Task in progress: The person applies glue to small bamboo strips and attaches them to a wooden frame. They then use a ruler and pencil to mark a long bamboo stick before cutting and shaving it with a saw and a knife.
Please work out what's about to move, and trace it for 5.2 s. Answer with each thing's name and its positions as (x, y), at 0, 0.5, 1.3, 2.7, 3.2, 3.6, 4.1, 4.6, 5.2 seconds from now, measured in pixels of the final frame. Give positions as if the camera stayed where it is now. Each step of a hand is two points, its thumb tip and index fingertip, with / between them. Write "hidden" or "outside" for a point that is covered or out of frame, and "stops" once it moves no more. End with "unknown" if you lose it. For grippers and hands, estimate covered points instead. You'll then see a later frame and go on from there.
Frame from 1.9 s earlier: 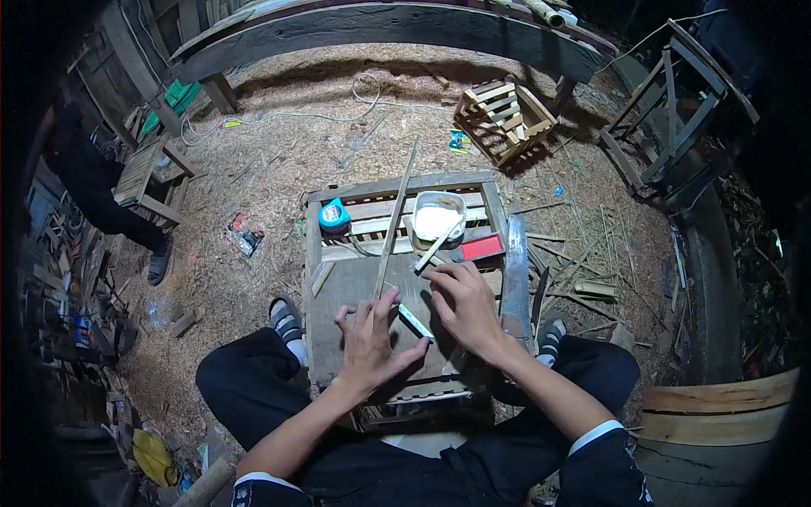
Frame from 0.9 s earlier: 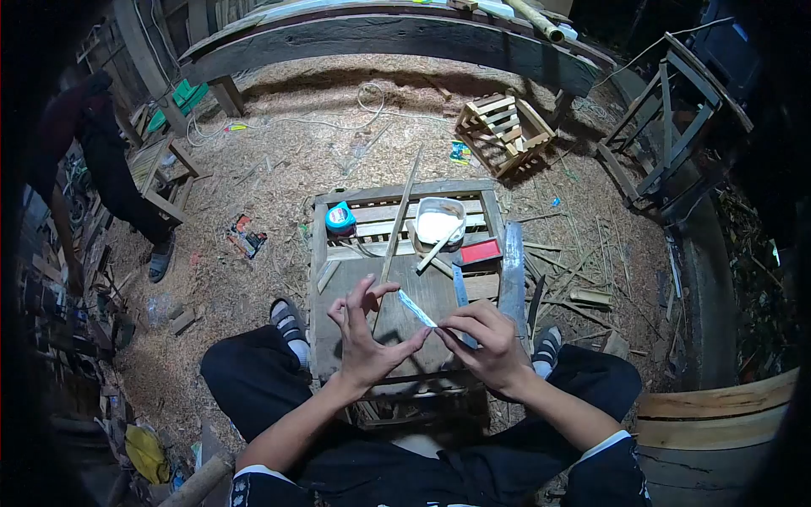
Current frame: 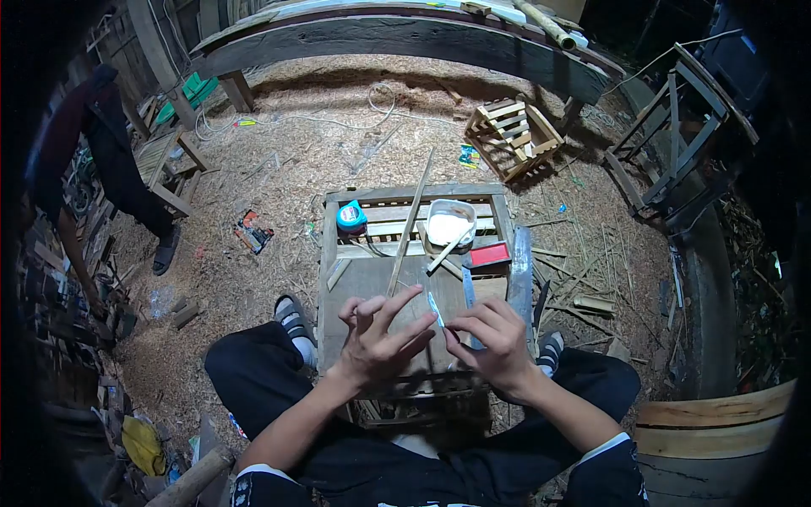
short bamboo strip: (436, 311) (440, 314) (436, 329) (353, 361) (337, 362) stops
left hand: (423, 331)/(431, 315) (428, 339)/(436, 326) (426, 344)/(427, 325) (342, 384)/(327, 316) (320, 368)/(322, 332) (320, 367)/(324, 342) (319, 360)/(321, 338) stops
right hand: (451, 331)/(455, 320) (453, 344)/(452, 331) (452, 336)/(448, 315) (366, 370)/(371, 360) (352, 373)/(357, 364) (348, 372)/(354, 365) (348, 373)/(353, 365) (347, 373)/(353, 364) (355, 380)/(358, 365)

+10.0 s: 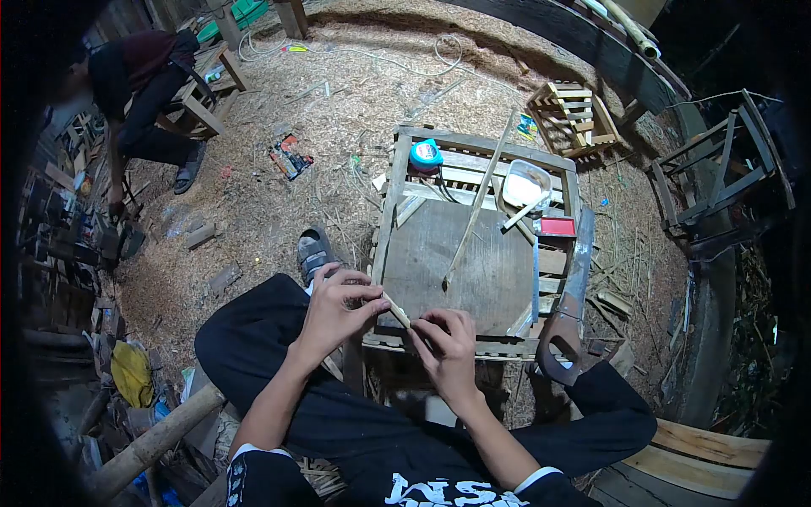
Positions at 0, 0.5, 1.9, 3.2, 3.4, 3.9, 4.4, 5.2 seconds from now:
left hand: (386, 305)/(379, 292) (384, 304)/(379, 293) (385, 301)/(382, 289) (383, 305)/(378, 292) (384, 304)/(378, 290) (383, 306)/(382, 292) (384, 304)/(381, 293) (389, 307)/(379, 273)

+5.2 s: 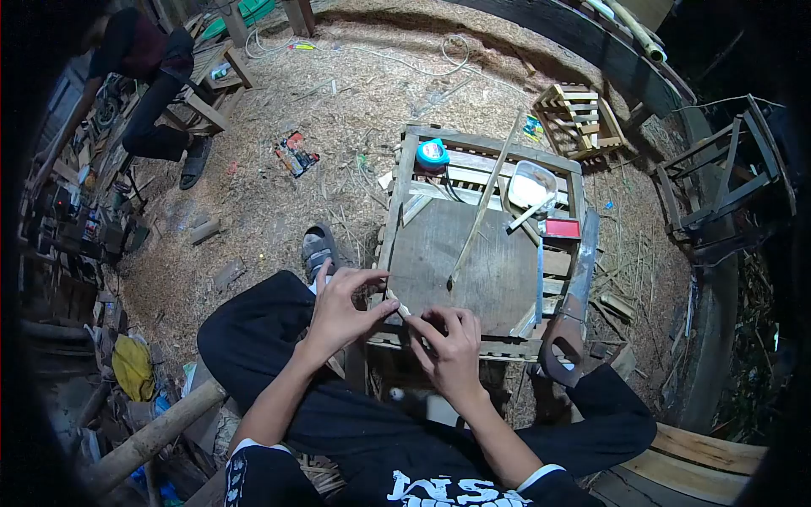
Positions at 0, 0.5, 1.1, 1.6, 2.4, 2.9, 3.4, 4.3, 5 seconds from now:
left hand: (394, 305)/(384, 271) (417, 282)/(411, 249) (452, 270)/(461, 241) (455, 277)/(461, 246) (390, 308)/(377, 249) (390, 303)/(377, 247) (389, 304)/(376, 246) (389, 304)/(376, 248) (367, 283)/(363, 246)
right hand: (415, 334)/(412, 314) (481, 278)/(486, 260) (490, 244)/(497, 239) (493, 286)/(495, 274) (424, 305)/(416, 287) (421, 311)/(414, 296) (446, 332)/(433, 313) (448, 322)/(438, 302) (399, 329)/(397, 313)

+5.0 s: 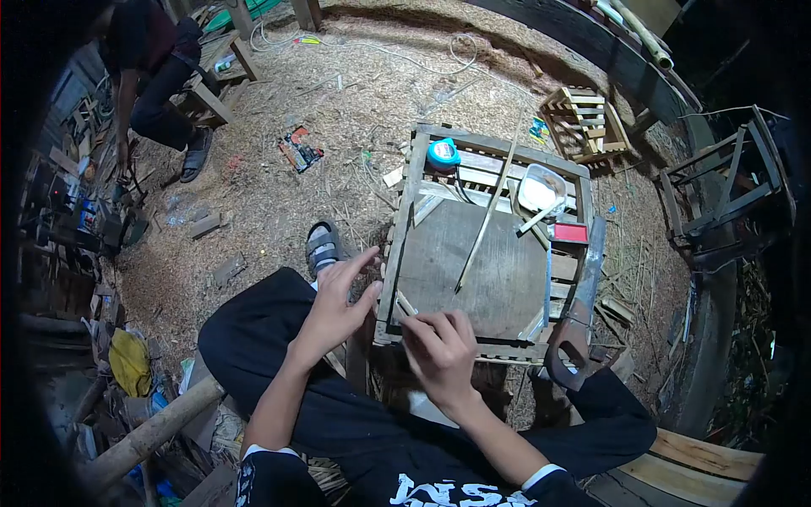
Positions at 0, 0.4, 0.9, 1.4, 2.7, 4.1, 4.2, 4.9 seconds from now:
left hand: (377, 284)/(373, 246) (380, 291)/(376, 247) (387, 293)/(383, 252) (387, 294)/(384, 250) (498, 302)/(516, 271) (500, 301)/(516, 273) stops
right hand: (409, 332)/(408, 315) (407, 330)/(408, 313) (417, 344)/(421, 326) (414, 336)/(417, 322) (548, 319)/(534, 309) (553, 316)/(537, 304) (555, 315)/(540, 301) (561, 307)/(549, 294)

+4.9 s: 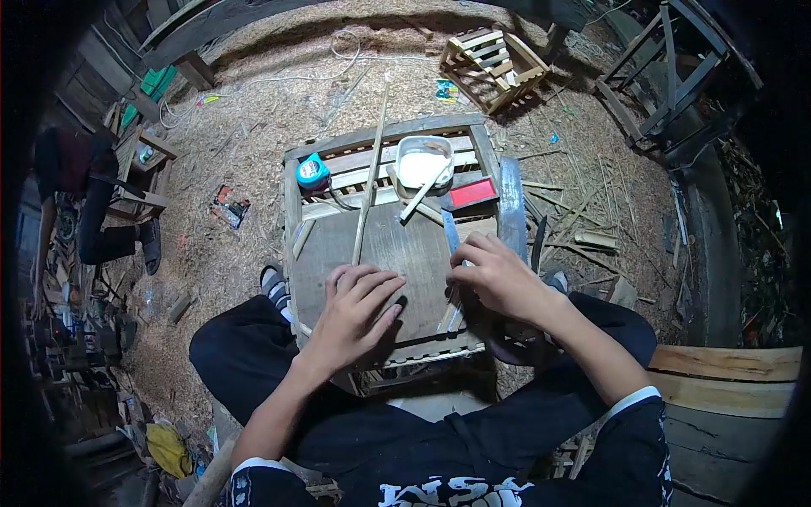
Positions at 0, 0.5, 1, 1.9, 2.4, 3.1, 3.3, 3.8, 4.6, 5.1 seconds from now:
right hand: (478, 282)/(454, 275) (476, 284)/(454, 278) (483, 289)/(469, 281) (475, 298)/(465, 291) (481, 291)/(469, 284) (480, 289)/(467, 280) (481, 295)/(464, 287) (486, 291)/(467, 283) (467, 318)/(459, 309) (467, 321)/(458, 309)

